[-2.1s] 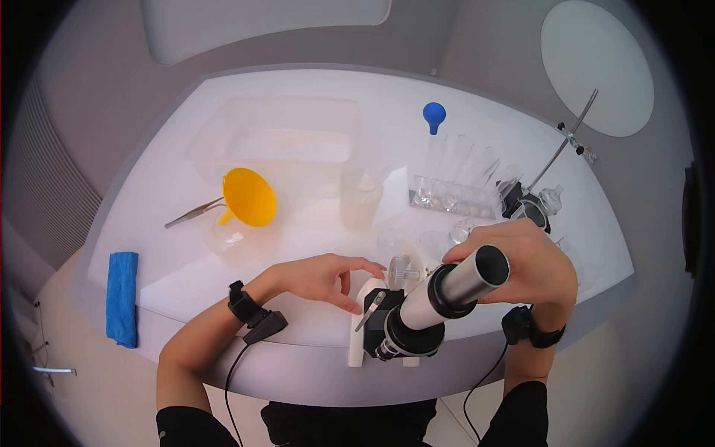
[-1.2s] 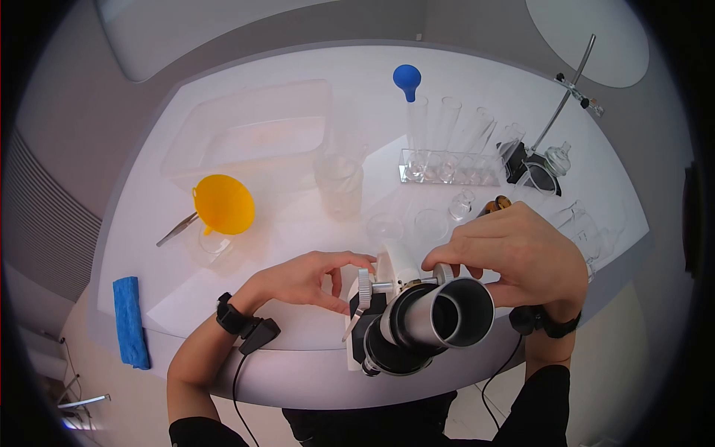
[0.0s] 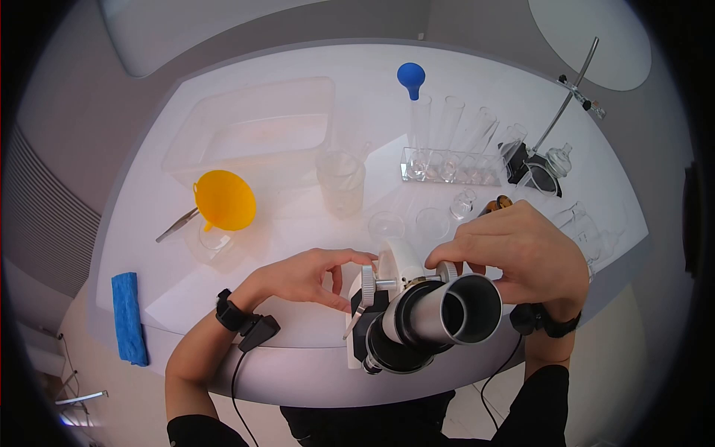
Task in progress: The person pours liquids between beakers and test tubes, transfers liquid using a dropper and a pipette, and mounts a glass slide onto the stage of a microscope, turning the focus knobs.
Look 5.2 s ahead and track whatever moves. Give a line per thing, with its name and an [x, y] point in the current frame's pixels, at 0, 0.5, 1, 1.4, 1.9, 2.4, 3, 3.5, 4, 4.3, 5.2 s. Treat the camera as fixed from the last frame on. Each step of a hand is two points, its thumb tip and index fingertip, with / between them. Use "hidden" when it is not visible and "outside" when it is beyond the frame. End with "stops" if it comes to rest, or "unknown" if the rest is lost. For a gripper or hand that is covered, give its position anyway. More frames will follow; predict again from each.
white and black microscope: [406, 313] [408, 313] [423, 309] [423, 306] [423, 306] [422, 307] [409, 312] stops
right hand: [453, 301]/[442, 268] [458, 320]/[451, 274] [444, 353]/[434, 325] [431, 365]/[431, 329] [414, 366]/[414, 321] [410, 364]/[421, 335] [464, 322]/[441, 269] [452, 306]/[451, 266] [451, 306]/[451, 267] unknown

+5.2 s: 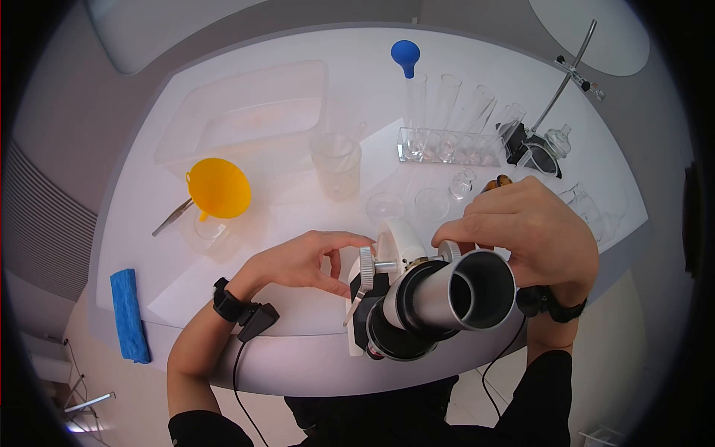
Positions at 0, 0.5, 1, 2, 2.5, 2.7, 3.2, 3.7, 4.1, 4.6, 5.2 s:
white and black microscope: [407, 298] [415, 292] [434, 281] [434, 282] [423, 294] [423, 294] [423, 293] [423, 294] [427, 287] [392, 278] [349, 294]
clear glass slide: hidden hidden [388, 303] [388, 303] [393, 300] [392, 301] hidden hidden hidden [514, 236] [443, 198]
left hand: [349, 296]/[374, 245] [350, 298]/[370, 252] [350, 328]/[378, 246] [338, 308]/[382, 279] [336, 308]/[380, 278] [336, 308]/[380, 278] [336, 306]/[381, 278] [338, 305]/[382, 279] [341, 305]/[390, 282] [336, 310]/[369, 254] [317, 290]/[334, 253]
right hand: [456, 285]/[451, 244] [458, 277]/[463, 237] [465, 295]/[465, 276] [467, 276]/[470, 268] [459, 305]/[455, 289] [459, 310]/[455, 294] [458, 320]/[465, 312] [451, 333]/[468, 317] [458, 341]/[453, 318] [524, 248]/[523, 229] [454, 217]/[456, 202]

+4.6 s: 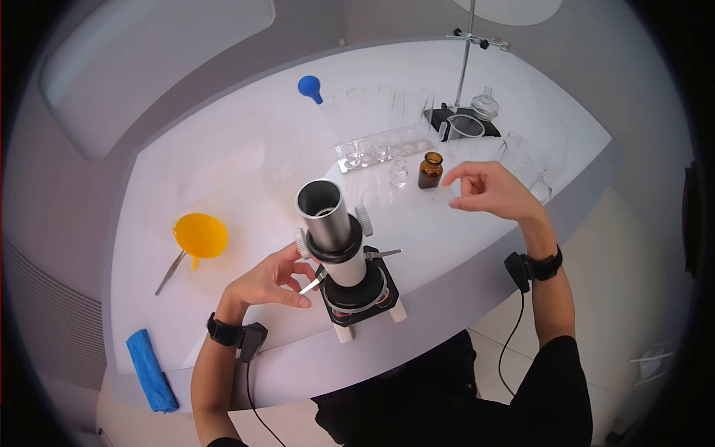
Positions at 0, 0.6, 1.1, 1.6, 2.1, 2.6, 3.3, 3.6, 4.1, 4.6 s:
white and black microscope: [347, 269] [325, 297] [319, 309] [333, 298] [360, 283] [348, 290] [334, 289] stops
clear glass slide: [439, 199] [380, 193] [378, 195] stops
left hand: [309, 307]/[323, 255] [297, 301]/[302, 267] [325, 286]/[327, 256] [340, 283]/[336, 256] [323, 296]/[332, 253] [308, 300]/[316, 268] [320, 306]/[328, 279] [326, 301]/[334, 275] [323, 291]/[332, 270] [262, 284]/[266, 252]
right hand: [455, 206]/[450, 191] [394, 205]/[394, 193] [393, 202]/[392, 190] [394, 242]/[409, 244] [389, 243]/[403, 241] stops

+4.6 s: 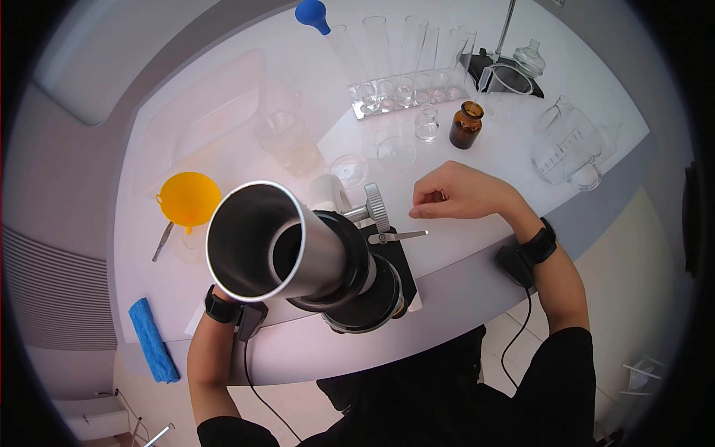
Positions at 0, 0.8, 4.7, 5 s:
left hand: [255, 258]/[261, 217] [255, 265]/[263, 216] [326, 267]/[336, 240] [322, 264]/[332, 240]

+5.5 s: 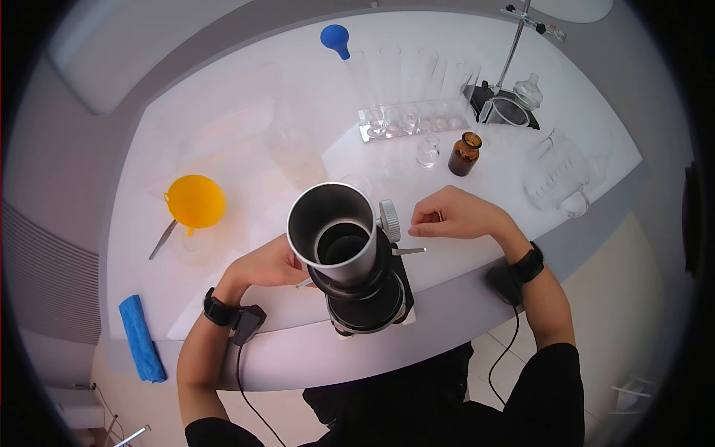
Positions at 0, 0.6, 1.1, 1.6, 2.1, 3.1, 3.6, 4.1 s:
white and black microscope: [357, 272] [343, 271] [350, 275] [308, 270] [234, 252] [199, 234] [209, 237] [209, 237]
left hand: [316, 275]/[328, 247] [322, 301]/[336, 260] [360, 277]/[361, 233] [322, 260]/[323, 221] [260, 274]/[258, 237] [225, 258]/[220, 230] [222, 266]/[224, 266] [229, 271]/[233, 273]

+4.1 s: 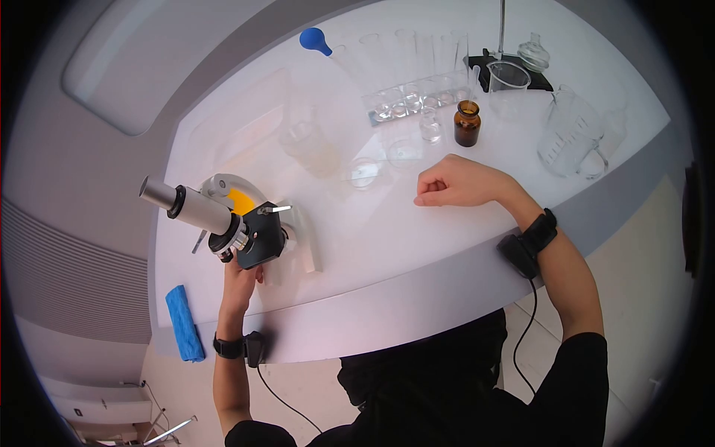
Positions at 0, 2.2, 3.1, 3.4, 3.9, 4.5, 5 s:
clear glass slide: [402, 151] [409, 151] [375, 146] [311, 121] [300, 113] [392, 139] [401, 151]
left hand: [257, 254]/[261, 255] [354, 268]/[349, 271] [350, 270]/[347, 272] stops
right hand: [421, 204]/[430, 203] [420, 159]/[425, 149] [385, 132]/[391, 142] [309, 118]/[319, 120] [313, 134]/[323, 132] [400, 128]/[407, 138] [418, 147]/[425, 157]

